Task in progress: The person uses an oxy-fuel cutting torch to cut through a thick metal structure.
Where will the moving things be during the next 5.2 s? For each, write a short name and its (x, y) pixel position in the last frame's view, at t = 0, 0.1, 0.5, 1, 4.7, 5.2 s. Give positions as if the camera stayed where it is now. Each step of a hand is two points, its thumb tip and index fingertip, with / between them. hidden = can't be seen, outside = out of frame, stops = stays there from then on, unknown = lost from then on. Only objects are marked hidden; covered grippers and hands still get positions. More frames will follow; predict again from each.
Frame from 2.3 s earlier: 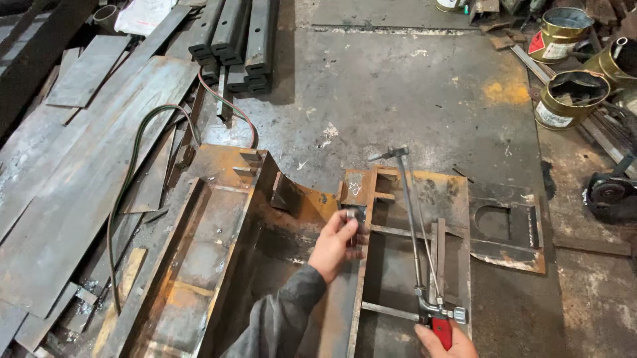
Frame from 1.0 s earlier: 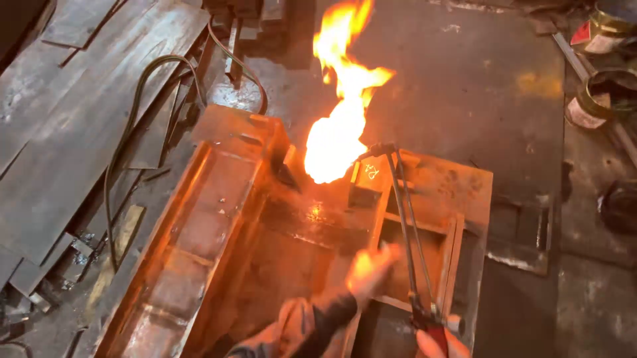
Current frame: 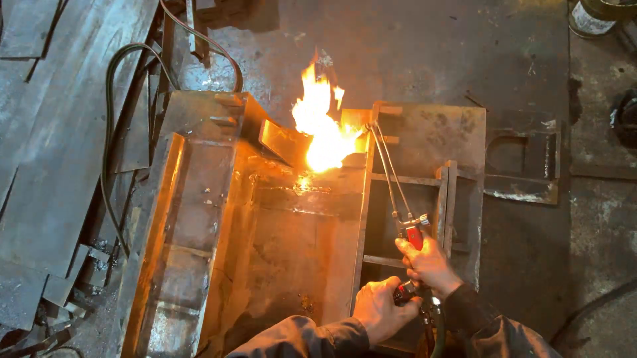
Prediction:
oxy-fuel cutting torch with red handle: (412, 232) (413, 234) (413, 234) (414, 230) (473, 222) (469, 227)
right hand: (398, 242)/(406, 248) (398, 243)/(407, 248) (401, 242)/(407, 250) (402, 239)/(407, 247) (497, 289)/(480, 267) (495, 297)/(475, 274)

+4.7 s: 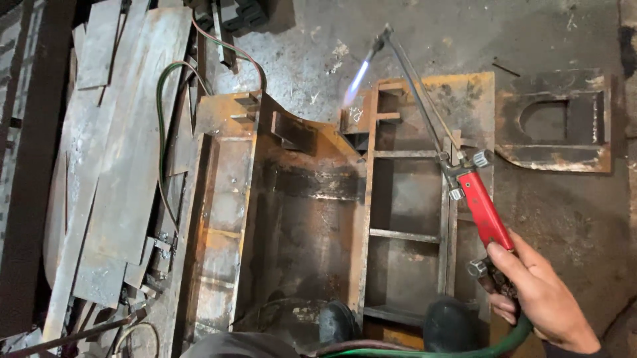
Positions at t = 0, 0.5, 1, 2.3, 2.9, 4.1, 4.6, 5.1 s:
oxy-fuel cutting torch with red handle: (469, 181) (464, 187) (456, 185) (417, 176) (419, 174) stops
right hand: (494, 248)/(482, 228) (490, 255)/(475, 235) (484, 251)/(473, 234) (435, 217)/(437, 208) (437, 215)/(440, 206) (448, 217)/(440, 211) stops

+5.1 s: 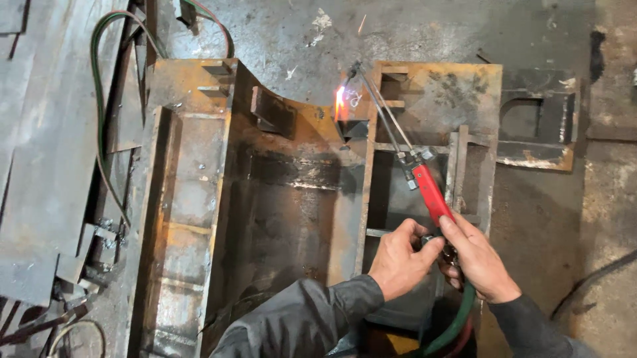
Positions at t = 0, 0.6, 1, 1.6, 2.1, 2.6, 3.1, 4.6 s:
oxy-fuel cutting torch with red handle: (420, 173) (419, 172) (418, 170) (422, 171) (420, 173) (417, 172) (419, 173) (451, 147)
left hand: (440, 242)/(423, 235) (438, 240)/(422, 234) (438, 239)/(422, 234) (413, 193)/(413, 196) (408, 180)/(415, 182) (406, 179)/(411, 174) (409, 180)/(416, 178) (452, 150)/(425, 123)
right hand: (442, 218)/(430, 210) (441, 215)/(429, 209) (441, 214)/(429, 206) (444, 215)/(432, 206) (443, 217)/(430, 208) (437, 213)/(426, 205) (443, 214)/(428, 209) (486, 178)/(472, 184)

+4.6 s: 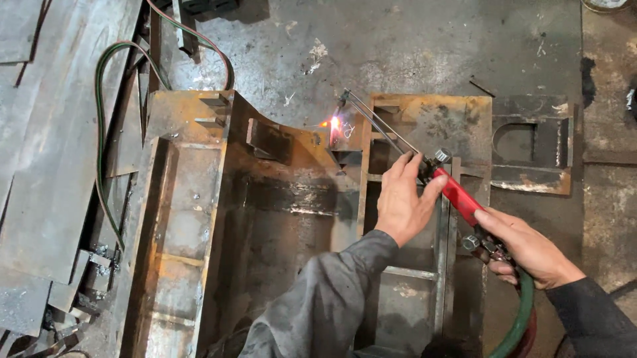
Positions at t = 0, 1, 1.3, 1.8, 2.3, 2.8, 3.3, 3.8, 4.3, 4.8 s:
oxy-fuel cutting torch with red handle: (442, 178) (446, 191) (445, 191) (443, 190) (443, 191) stops
left hand: (442, 181)/(416, 154) (455, 176)/(436, 151) (453, 173)/(441, 154) (449, 173)/(440, 156) (447, 171)/(439, 156) (447, 171)/(438, 154) (448, 170)/(440, 155) (447, 171)/(439, 156) (448, 173)/(439, 156) (450, 176)/(440, 159)
right hand: (477, 209)/(464, 213) (481, 215)/(466, 225) (480, 219)/(467, 230) (479, 217)/(464, 227) (477, 219)/(462, 231) (478, 218)/(465, 234) (477, 221)/(464, 234) (476, 220)/(462, 232) (477, 221)/(461, 237) (478, 221)/(460, 237)

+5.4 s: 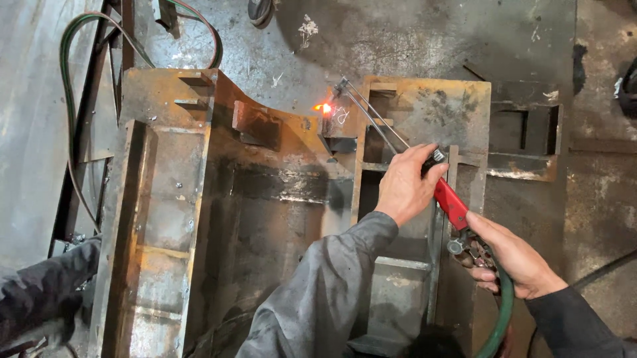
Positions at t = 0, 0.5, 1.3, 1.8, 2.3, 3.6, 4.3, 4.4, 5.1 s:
oxy-fuel cutting torch with red handle: (438, 185) (433, 180) (430, 175) (427, 174) (429, 176) (432, 181) stops
left hand: (444, 168)/(432, 145) (437, 177)/(411, 149) (425, 190)/(424, 199) (420, 188)/(424, 199) (420, 188)/(420, 198) (439, 151)/(427, 135) (439, 157)/(434, 141) stops
right hand: (471, 211)/(452, 227) (471, 211)/(456, 228) (468, 209)/(454, 230) (466, 208)/(451, 230) (466, 208)/(449, 223) (460, 206)/(444, 211) (458, 210)/(442, 214) stops

